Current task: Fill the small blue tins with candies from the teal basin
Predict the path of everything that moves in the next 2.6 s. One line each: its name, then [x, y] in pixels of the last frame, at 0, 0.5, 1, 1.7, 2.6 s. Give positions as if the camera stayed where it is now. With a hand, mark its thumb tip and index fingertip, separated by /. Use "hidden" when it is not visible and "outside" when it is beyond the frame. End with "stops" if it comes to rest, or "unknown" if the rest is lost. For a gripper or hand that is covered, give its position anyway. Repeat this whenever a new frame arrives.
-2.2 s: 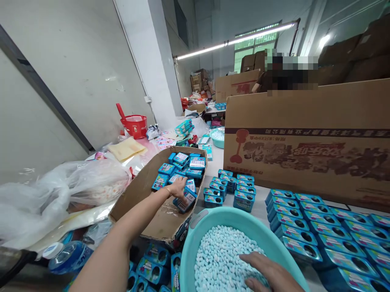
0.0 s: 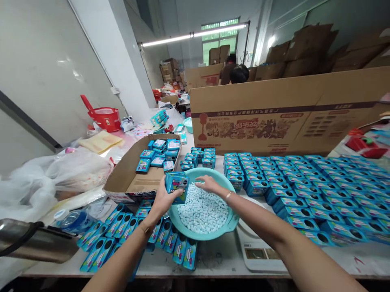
second bunch of small blue tins: [177, 186] [190, 199] [202, 204] [195, 187] [202, 192]
left hand: [182, 190]/[171, 176] [185, 210]/[188, 190] [196, 216]/[200, 199] [201, 198]/[192, 183] [205, 202]/[198, 185]
right hand: [191, 185]/[193, 184] [200, 220]/[199, 216] unknown

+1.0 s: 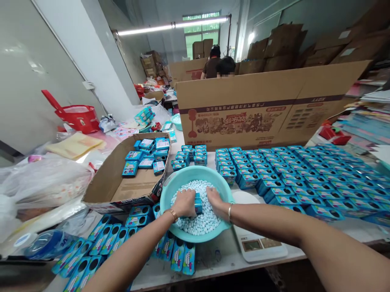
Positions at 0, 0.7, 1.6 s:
second bunch of small blue tins: [197, 203] [189, 187] [196, 191]
left hand: [192, 216]/[194, 198] [195, 197]/[185, 182] [200, 201]/[192, 184]

